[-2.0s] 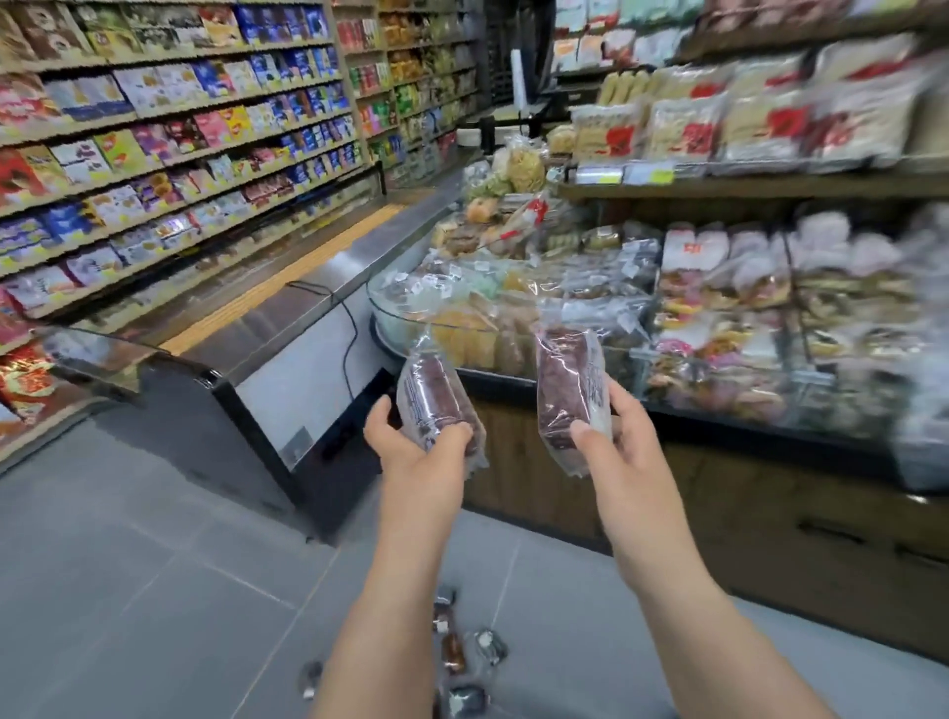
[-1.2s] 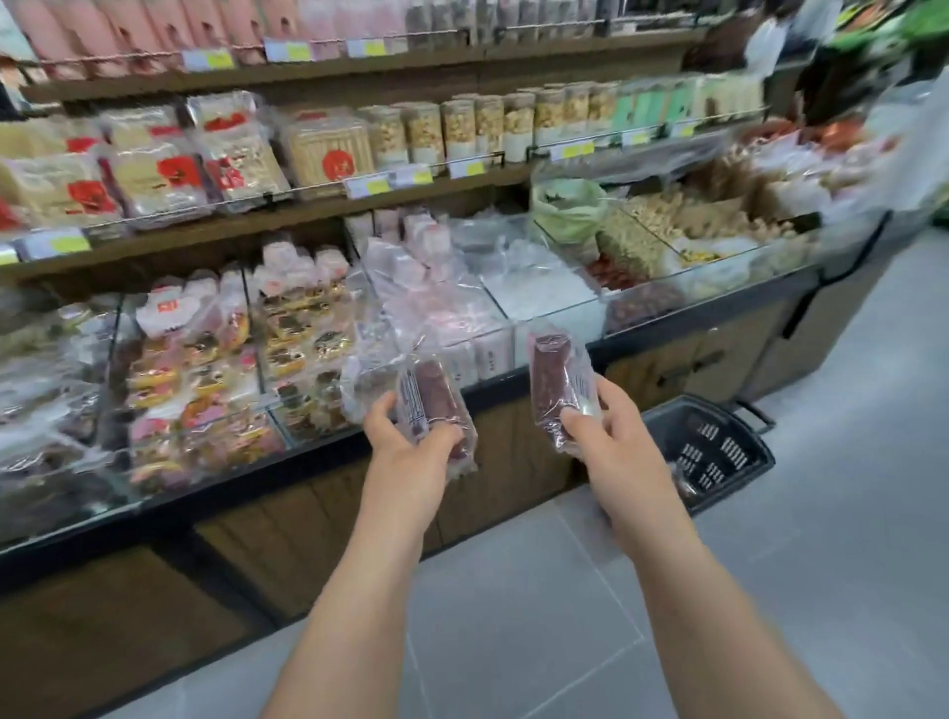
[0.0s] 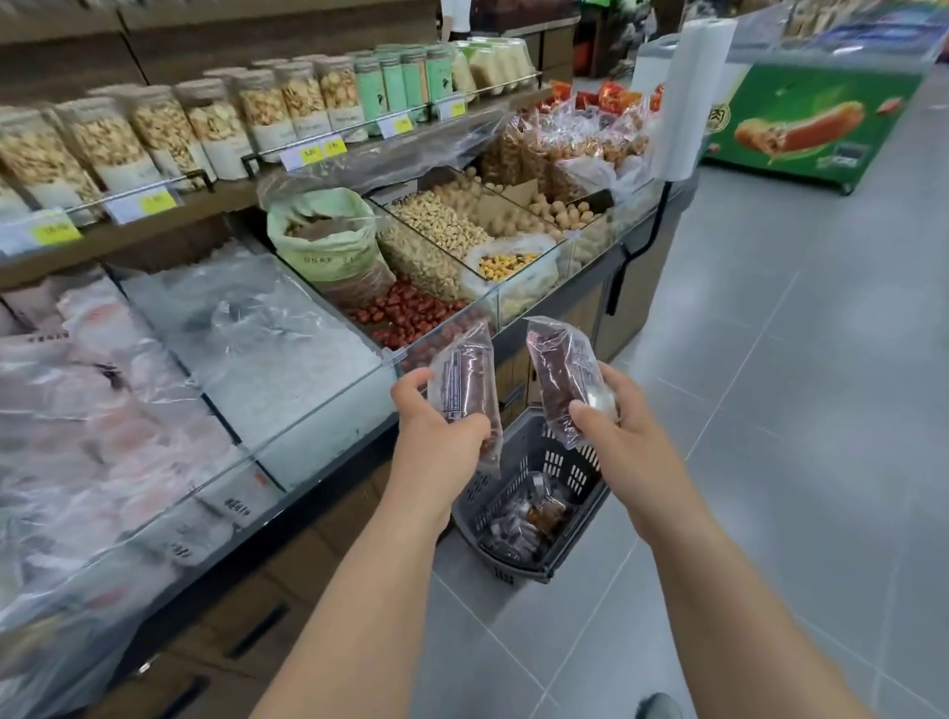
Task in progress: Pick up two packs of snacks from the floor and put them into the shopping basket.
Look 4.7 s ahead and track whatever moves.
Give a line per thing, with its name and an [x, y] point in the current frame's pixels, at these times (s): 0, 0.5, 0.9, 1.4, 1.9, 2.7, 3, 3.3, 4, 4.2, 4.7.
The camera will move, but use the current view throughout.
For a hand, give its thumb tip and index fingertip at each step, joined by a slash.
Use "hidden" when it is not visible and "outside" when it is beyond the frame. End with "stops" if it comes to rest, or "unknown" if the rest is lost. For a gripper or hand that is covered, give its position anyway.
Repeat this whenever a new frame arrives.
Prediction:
dark brown snack cake in clear wrapper: [467, 388] [592, 319] [587, 335] [533, 347] [513, 406] [516, 511] [518, 522] [516, 510] [535, 515] stops
dark brown snack cake in clear wrapper: [568, 377] [658, 298] [637, 313] [578, 330] [546, 379] [537, 494] [539, 498] [534, 495] [552, 501] stops
left hand: [475, 425]/[433, 367] [599, 347]/[536, 310] [593, 352]/[537, 337] [543, 372]/[498, 359] [531, 416]/[489, 419] [534, 518]/[515, 524] [538, 532]/[535, 537] [526, 524]/[529, 525] [494, 367]/[497, 365] [493, 324]/[499, 325] [518, 253]/[526, 261]
right hand: [571, 398]/[583, 357] [661, 310]/[652, 284] [641, 328]/[633, 308] [584, 345]/[577, 329] [548, 393]/[541, 387] [542, 511]/[543, 498] [553, 522]/[540, 513] [544, 507]/[533, 507] [514, 349]/[501, 348] [522, 298]/[506, 298] [552, 229]/[531, 232]

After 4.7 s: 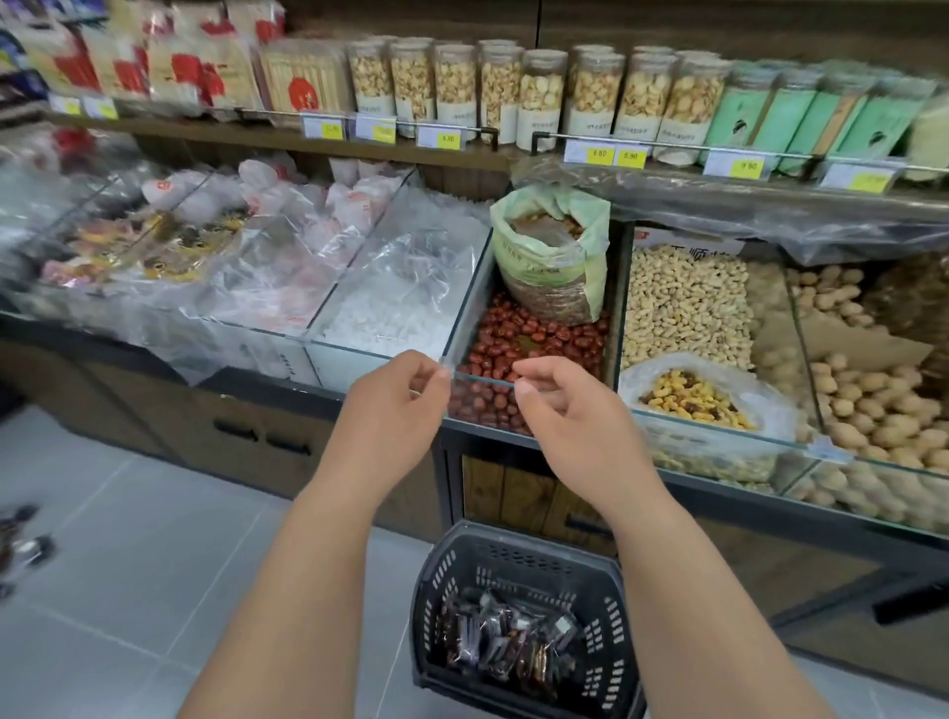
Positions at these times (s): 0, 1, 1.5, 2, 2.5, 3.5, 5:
left hand: [442, 364]/[450, 381] outside outside outside outside outside outside
right hand: [523, 378]/[510, 360] outside outside outside outside outside outside

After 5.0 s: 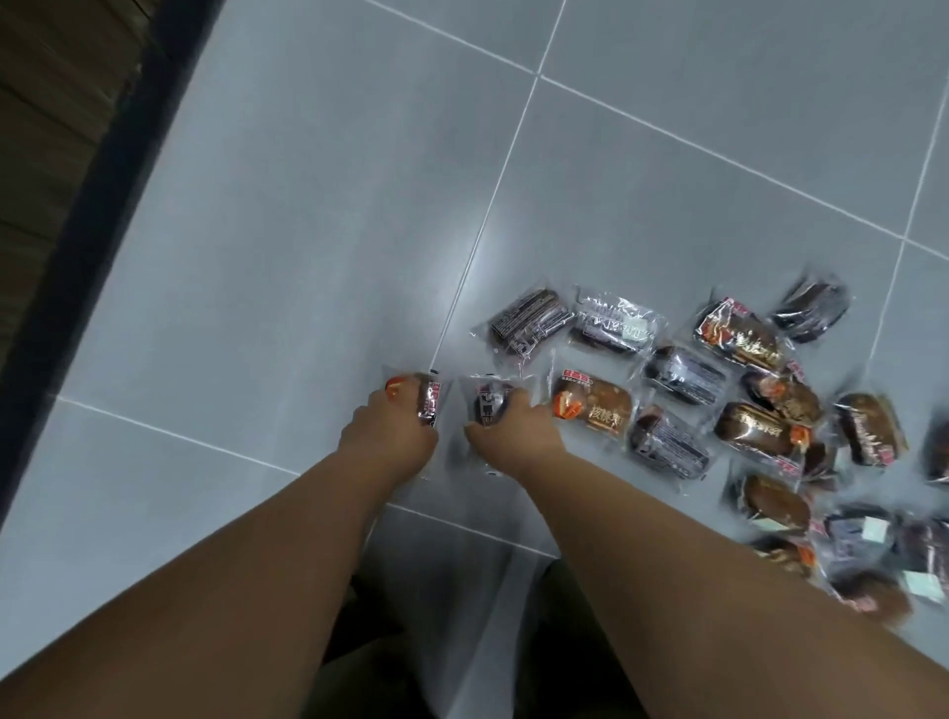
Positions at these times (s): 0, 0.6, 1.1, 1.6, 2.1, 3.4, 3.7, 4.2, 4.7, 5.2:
brown snack cake in orange-printed wrapper: [414, 397] [401, 354] hidden hidden hidden hidden hidden hidden hidden hidden
left hand: [428, 426]/[413, 381] [430, 395]/[379, 329] unknown
right hand: [464, 428]/[511, 391] [459, 415]/[513, 347] unknown

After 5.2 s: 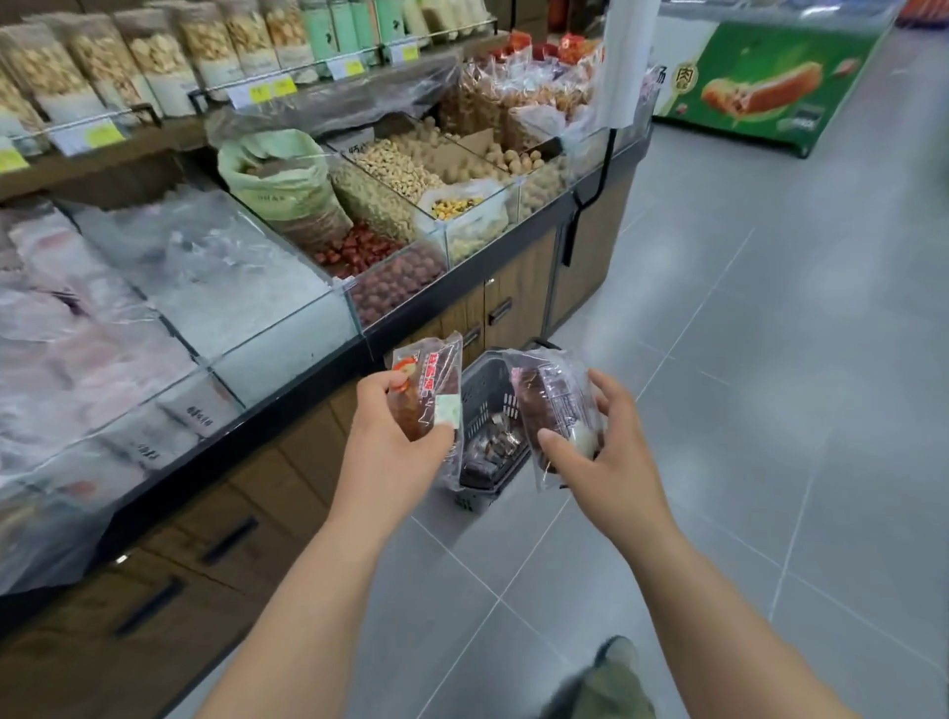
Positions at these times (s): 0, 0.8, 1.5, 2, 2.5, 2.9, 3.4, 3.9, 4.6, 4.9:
brown snack cake in orange-printed wrapper: [426, 397] [506, 280] [458, 297] [464, 397] [476, 438] [470, 447] [480, 444] [480, 444] hidden hidden
dark snack cake in clear labeled wrapper: [553, 408] [559, 287] [501, 303] [497, 393] [498, 436] [494, 440] [497, 442] [497, 442] hidden hidden
left hand: [449, 418]/[409, 370] [520, 295]/[480, 276] [471, 307]/[444, 300] [477, 404]/[459, 404] [488, 448]/[478, 447] [490, 453]/[490, 455] [451, 381]/[453, 375] [450, 242]/[447, 240] [424, 138]/[433, 144] [338, 190]/[352, 192]
right hand: [540, 430]/[583, 366] [563, 290]/[571, 253] [502, 304]/[499, 277] [494, 395]/[494, 377] [493, 438]/[496, 424] [498, 444]/[488, 445] [471, 366]/[463, 361] [471, 222]/[466, 209] [450, 134]/[443, 123] [371, 168]/[363, 159]

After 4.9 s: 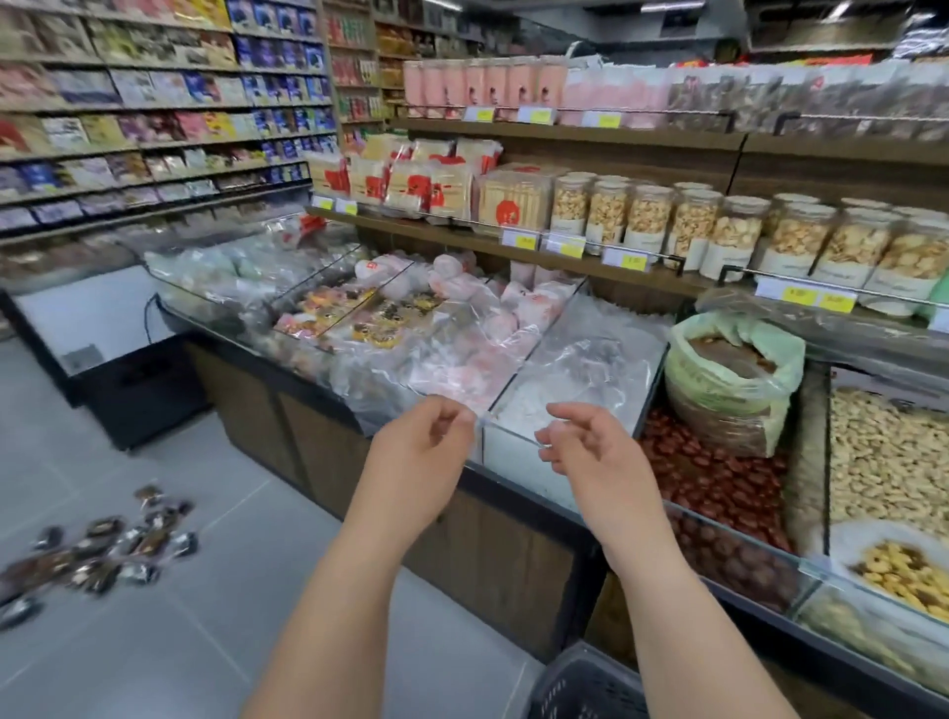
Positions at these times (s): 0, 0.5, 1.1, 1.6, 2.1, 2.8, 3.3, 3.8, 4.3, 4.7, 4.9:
dark snack cake in clear labeled wrapper: [138, 571] [138, 571] [138, 571] [138, 571] [138, 571] [138, 571] [138, 571] [135, 571] [104, 529] [29, 411] outside
dark snack cake in clear labeled wrapper: [182, 544] [182, 544] [182, 544] [182, 544] [182, 544] [182, 544] [182, 544] [182, 542] [158, 500] [80, 395] [40, 334]
left hand: [468, 409]/[480, 420] [26, 410]/[38, 429] outside outside outside [30, 429]/[29, 429] [115, 525]/[98, 538] [152, 556]/[129, 567] [114, 522]/[96, 531] [39, 412]/[17, 409] outside
right hand: [552, 422]/[542, 409] [125, 401]/[103, 393] outside outside outside [72, 413]/[81, 407] [143, 501]/[162, 493] [162, 554]/[188, 534] [149, 505]/[164, 492] [69, 403]/[82, 389] [34, 342]/[48, 327]

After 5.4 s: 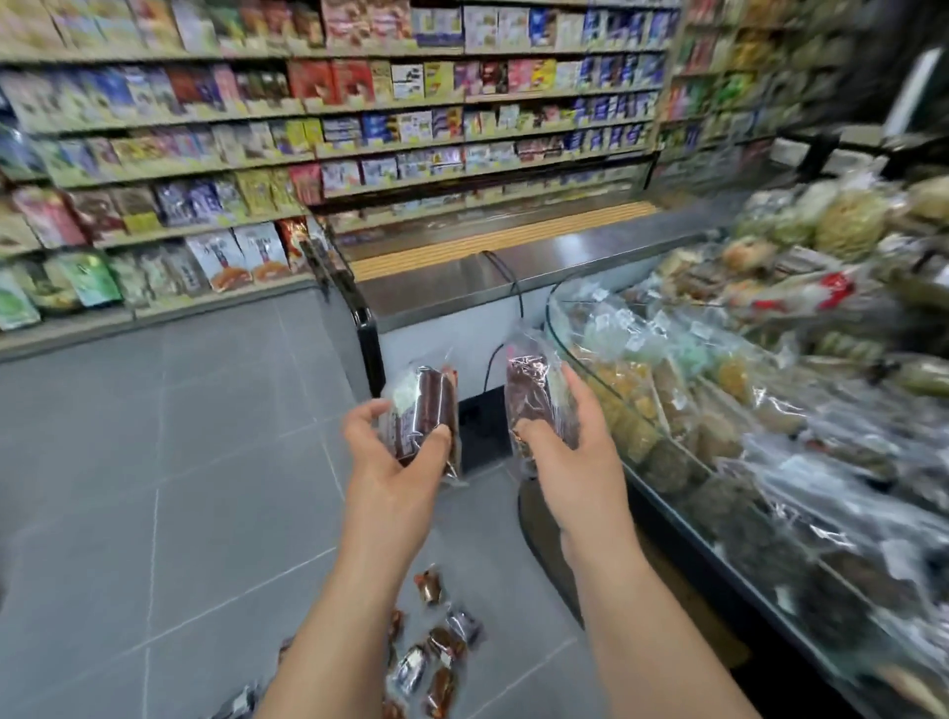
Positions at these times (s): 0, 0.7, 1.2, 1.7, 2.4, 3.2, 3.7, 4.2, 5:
dark snack cake in clear labeled wrapper: [424, 415] outside hidden hidden hidden hidden hidden hidden hidden
dark snack cake in clear labeled wrapper: [537, 397] outside hidden hidden hidden hidden hidden hidden hidden
left hand: [441, 423]/[398, 401] outside unknown
right hand: [521, 417]/[557, 351] outside unknown

